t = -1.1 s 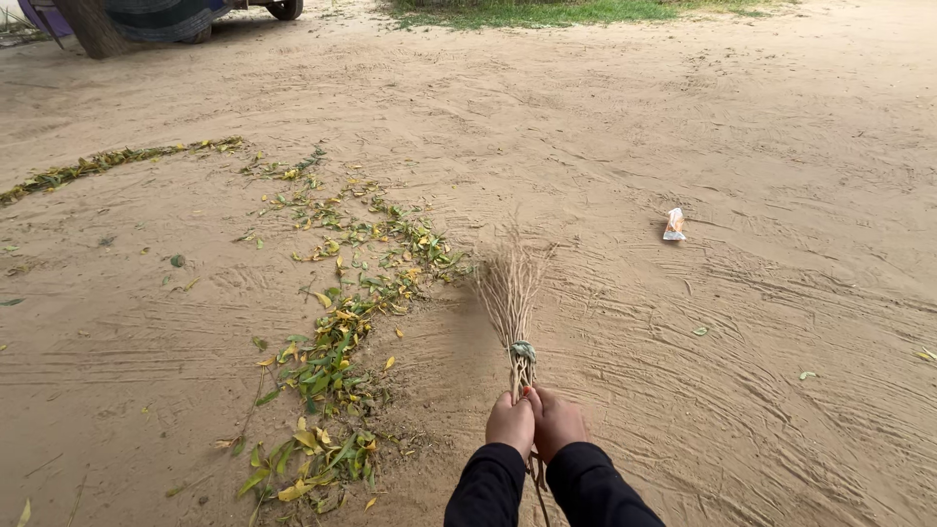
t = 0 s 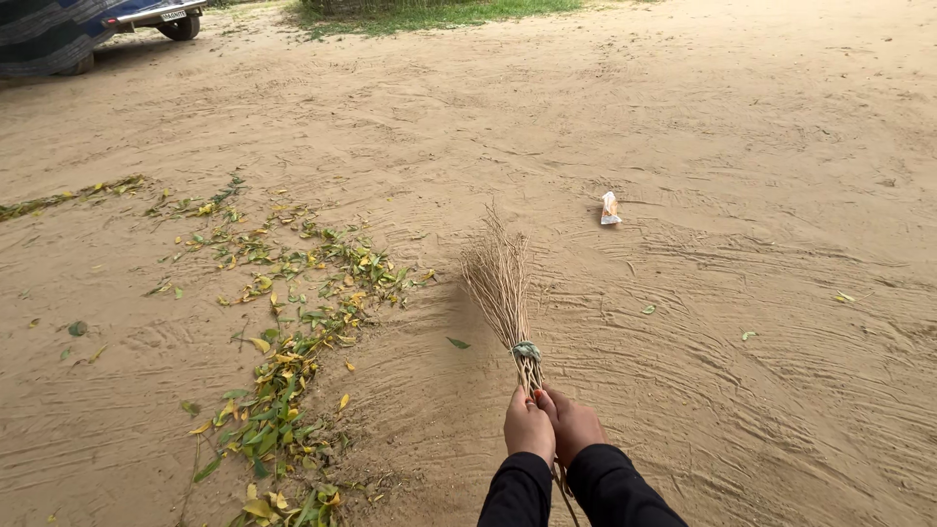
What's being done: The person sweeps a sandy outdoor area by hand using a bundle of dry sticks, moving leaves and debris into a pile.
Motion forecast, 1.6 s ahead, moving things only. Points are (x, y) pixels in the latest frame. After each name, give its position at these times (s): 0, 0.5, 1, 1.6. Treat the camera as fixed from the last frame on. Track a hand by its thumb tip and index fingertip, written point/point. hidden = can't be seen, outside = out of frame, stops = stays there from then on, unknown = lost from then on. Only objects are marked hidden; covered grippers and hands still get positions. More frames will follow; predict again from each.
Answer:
broom of dry sticks: (518, 331) (559, 337) (575, 279) (540, 290)
white and orange wrapper: (609, 209) (609, 209) (609, 209) (531, 164)
left hand: (528, 401)/(526, 385) (560, 403)/(551, 384) (575, 359)/(566, 335) (576, 368)/(553, 354)
right hand: (539, 394)/(542, 387) (571, 393)/(572, 391) (583, 355)/(592, 341) (580, 377)/(582, 357)

